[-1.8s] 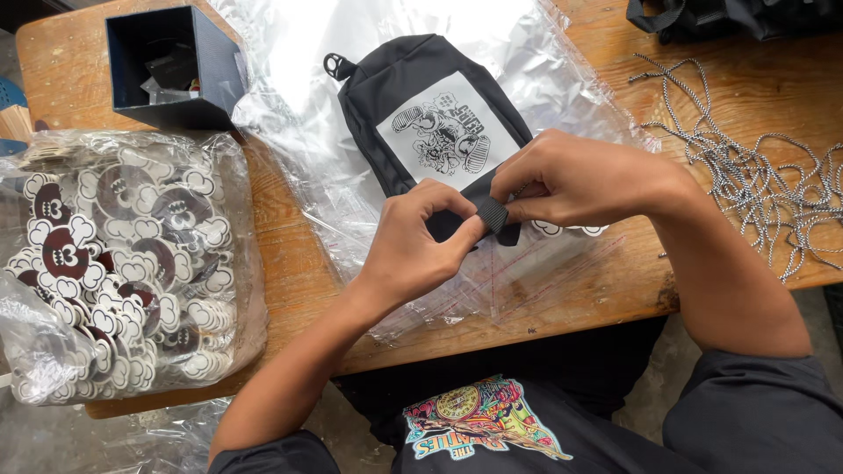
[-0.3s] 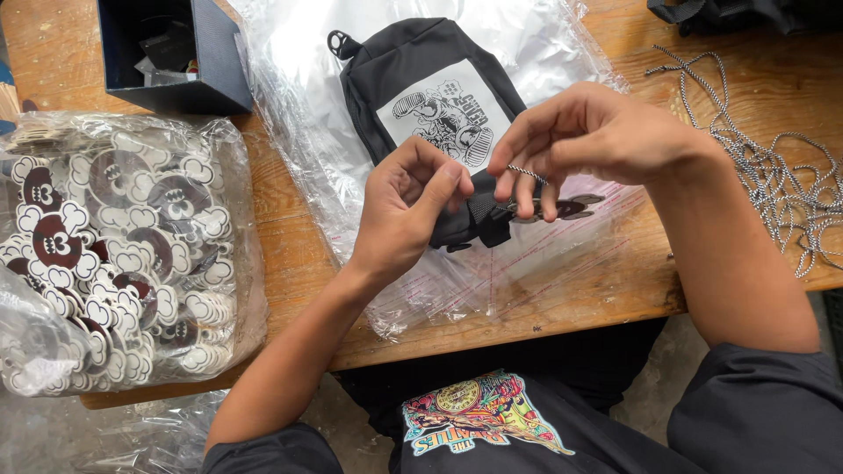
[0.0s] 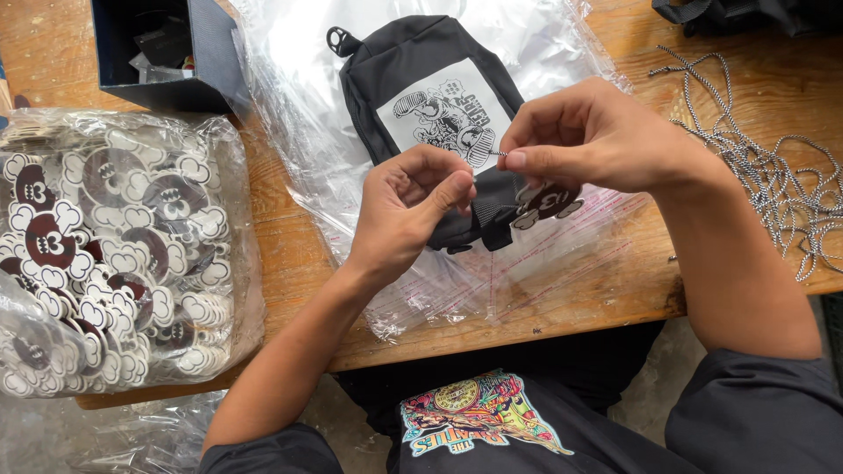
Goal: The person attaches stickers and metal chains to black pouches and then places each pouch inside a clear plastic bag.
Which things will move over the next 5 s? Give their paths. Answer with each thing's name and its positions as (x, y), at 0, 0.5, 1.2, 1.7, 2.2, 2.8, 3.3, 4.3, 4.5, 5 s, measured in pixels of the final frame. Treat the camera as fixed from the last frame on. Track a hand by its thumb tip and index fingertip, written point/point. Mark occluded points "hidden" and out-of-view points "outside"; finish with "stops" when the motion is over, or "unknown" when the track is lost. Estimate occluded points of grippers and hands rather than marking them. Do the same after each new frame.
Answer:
skull and crossbones sticker tag: (549, 201) (541, 204) (524, 221) (524, 224) (527, 221) (516, 231) (521, 226) (530, 214) (537, 221) (539, 194)
metal ball chain: (490, 154) (475, 182) (467, 194) (465, 194) (472, 184) (462, 199) (475, 212) (490, 197) (483, 192) (470, 188)
left hand: (471, 177)/(467, 178) (474, 178)/(468, 167) (459, 170)/(423, 162) (454, 169)/(422, 161) (463, 179)/(448, 164) (460, 177)/(466, 156) (467, 183)/(465, 188) (483, 191)/(485, 197) (479, 196)/(481, 196) (464, 184)/(460, 200)
right hand: (509, 162)/(507, 169) (489, 151)/(481, 148) (472, 160)/(469, 155) (466, 164)/(458, 160) (473, 166)/(471, 165) (481, 170)/(485, 168) (477, 173)/(490, 179) (484, 177)/(492, 208) (485, 176)/(498, 207) (474, 188)/(476, 182)

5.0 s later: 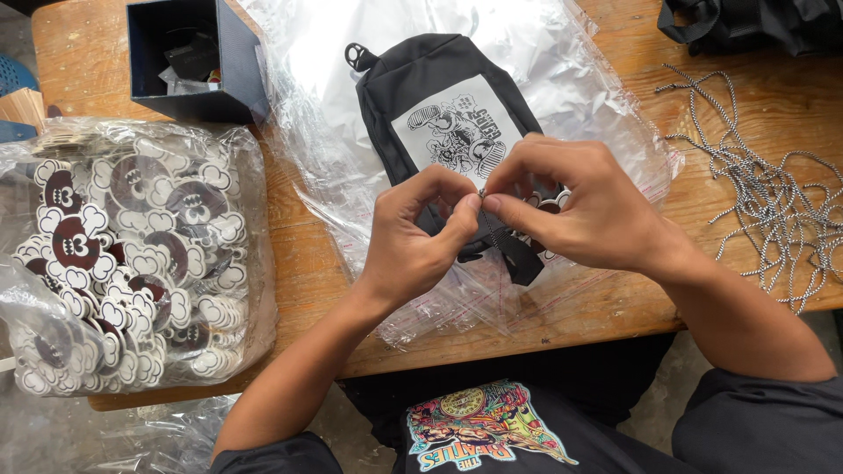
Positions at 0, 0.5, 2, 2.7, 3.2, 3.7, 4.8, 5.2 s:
skull and crossbones sticker tag: (549, 207) hidden (527, 239) (528, 168) (462, 166) stops
metal ball chain: (482, 200) (488, 239) (490, 208) (505, 216) (489, 233) (487, 220) stops
small black card: hidden hidden hidden hidden hidden hidden (241, 61) (462, 100)
left hand: (476, 197)/(472, 212) (477, 196)/(469, 211) (469, 194)/(460, 209) (520, 263)/(470, 226) (473, 212)/(453, 221) (373, 175)/(350, 183) (226, 76)/(214, 116) (467, 106)/(437, 137)
right hand: (485, 201)/(488, 195) (481, 187)/(493, 192) (507, 222)/(505, 170) (503, 172)/(516, 122) (477, 189)/(488, 135) (396, 141)/(404, 113) (200, 3)/(255, 11) (478, 97)/(482, 91)

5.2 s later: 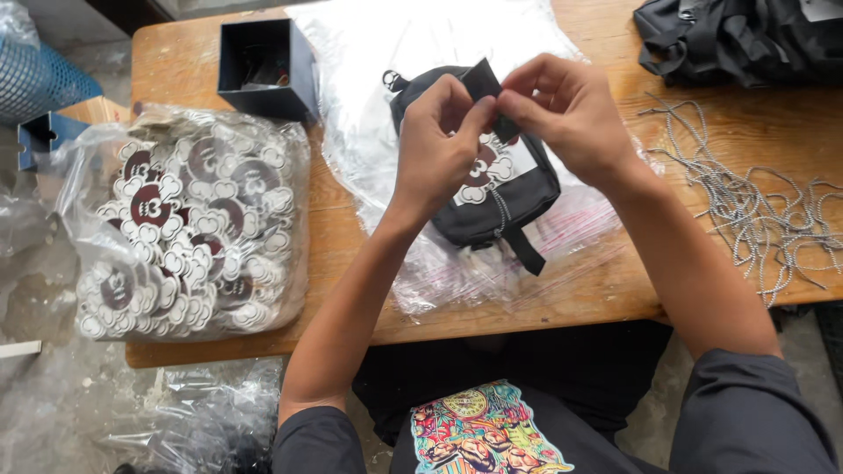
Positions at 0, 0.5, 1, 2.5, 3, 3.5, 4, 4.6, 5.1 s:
black pouch with printed white patch: (485, 161) (485, 161) (485, 161) (654, 176) (639, 235) (681, 278) (664, 282) (619, 267) (584, 199)
skull and crossbones sticker tag: (483, 163) (478, 163) (479, 164) (659, 165) (645, 230) (686, 272) (673, 277) (636, 254) (589, 188)
metal ball chain: (501, 211) (501, 211) (501, 211) (700, 239) (692, 289) (749, 344) (726, 343) (691, 320) (610, 258)
small black card: (489, 97) (485, 123) hidden (713, 152) (689, 212) (733, 248) (716, 257) (675, 238) (636, 180)
clear plastic bag: hidden hidden hidden (455, 155) (476, 162) (493, 176) (486, 171) (501, 145) (504, 156)
left hand: (494, 98)/(470, 121) (489, 188)/(460, 151) (491, 187)/(463, 149) (497, 220)/(512, 157) (483, 218)/(475, 209) (498, 317)/(477, 301) (488, 261)/(472, 262) (491, 210)/(480, 215) (495, 214)/(489, 216)
right hand: (500, 99)/(503, 95) (501, 132)/(501, 121) (507, 139)/(524, 109) (700, 179)/(707, 147) (676, 234)/(703, 195) (727, 279)/(752, 232) (707, 282)/(731, 240) (677, 265)/(691, 223) (622, 201)/(656, 165)

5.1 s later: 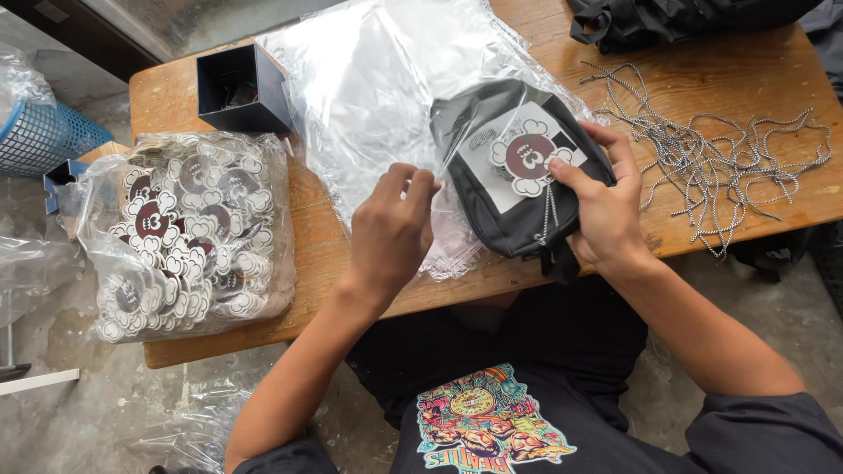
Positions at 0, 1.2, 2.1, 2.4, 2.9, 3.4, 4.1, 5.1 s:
black pouch with printed white patch: (520, 165) (475, 151) (480, 122) (454, 126) (432, 100) (425, 80) (422, 102) (426, 99)
skull and crossbones sticker tag: (529, 155) (488, 134) (490, 109) (458, 118) (430, 93) (414, 85) (409, 107) (414, 105)
metal ball chain: (548, 213) (494, 191) (496, 159) hidden hidden hidden hidden hidden
clear plastic bag: (428, 132) (438, 124) (440, 124) (433, 130) (425, 130) (419, 126) (401, 117) (419, 137)
left hand: (432, 184)/(427, 188) (453, 175)/(449, 134) (405, 218)/(397, 174) (400, 213)/(403, 191) (363, 216)/(369, 199) (347, 217)/(352, 206) (375, 201)/(369, 186) (337, 240)/(383, 180)
right hand: (551, 161)/(578, 124) (493, 139)/(507, 137) (503, 129)/(515, 133) (482, 148)/(501, 135) (455, 122)/(501, 115) (469, 155)/(501, 111) (477, 152)/(480, 119) (556, 161)/(504, 143)

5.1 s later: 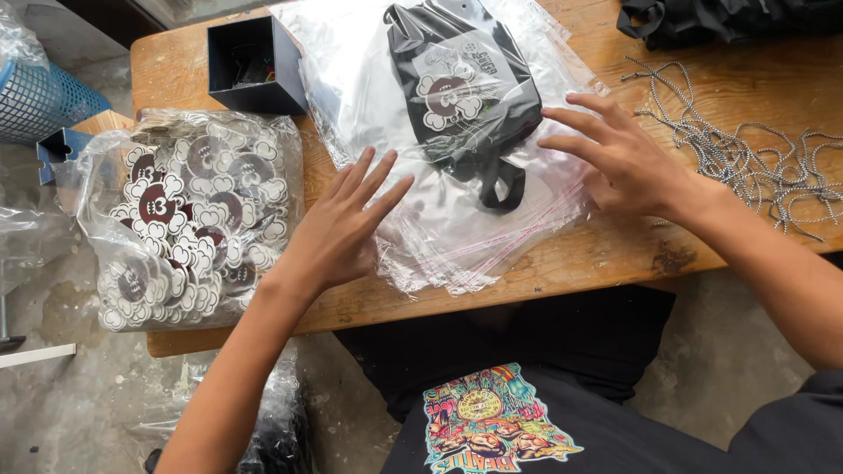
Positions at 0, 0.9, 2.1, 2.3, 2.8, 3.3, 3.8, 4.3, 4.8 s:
black pouch with printed white patch: (461, 90) (468, 103) (467, 102) (474, 106) (472, 108) (474, 112) (465, 119) (471, 123) (468, 126)
skull and crossbones sticker tag: (448, 95) (449, 101) (451, 110) (457, 110) (459, 118) (458, 123) (450, 127) (456, 141) (455, 144)
metal ball chain: hidden hidden (476, 152) (487, 148) (490, 162) (488, 167) (485, 175) (481, 183) hidden
left hand: (356, 236)/(412, 177) (380, 230)/(396, 223) (405, 252)/(422, 198) (397, 235)/(413, 187) (412, 258)/(396, 225) (391, 272)/(418, 239) (353, 193)/(368, 197) (375, 247)/(375, 254) (352, 182)/(372, 217)
right hand: (596, 165)/(544, 144) (569, 167)/(522, 151) (548, 183)/(515, 158) (565, 153)/(528, 127) (567, 199)/(535, 175) (575, 194)/(530, 189) (566, 124)/(554, 142) (569, 160)/(565, 180) (556, 124)/(557, 145)

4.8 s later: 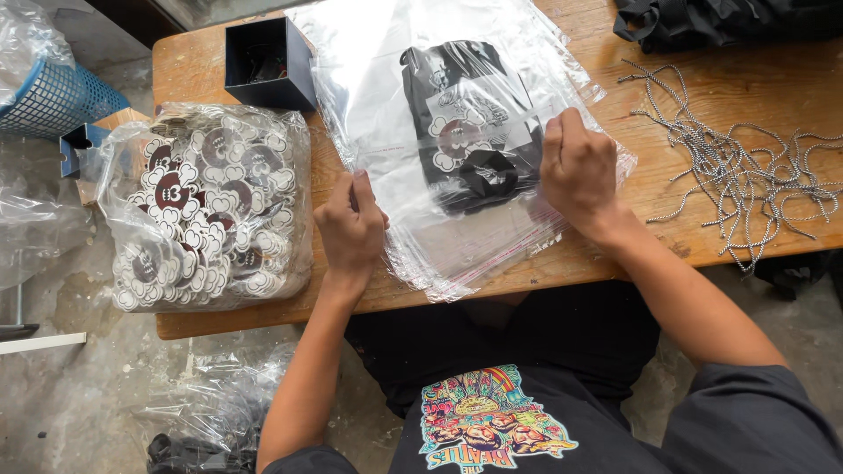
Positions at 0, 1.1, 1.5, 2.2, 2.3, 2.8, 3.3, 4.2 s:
black pouch with printed white patch: (470, 121) (460, 113) (460, 113) (460, 113) (460, 113) (478, 91) (482, 184) (110, 468)
clear plastic bag: (450, 118) (452, 116) (450, 112) (450, 112) (450, 112) (475, 91) (480, 191) (141, 438)
left hand: (359, 171)/(377, 206) (368, 182)/(360, 196) (477, 209)/(461, 146) (455, 207)/(414, 144) (444, 206)/(408, 139) (360, 114)/(274, 63) (462, 193)/(448, 137) outside
right hand: (555, 120)/(556, 141) (464, 215)/(438, 163) (467, 212)/(453, 156) (466, 197)/(444, 151) (465, 182)/(443, 144) (596, 57)/(572, 44) (525, 158)/(552, 136) (194, 382)/(180, 332)

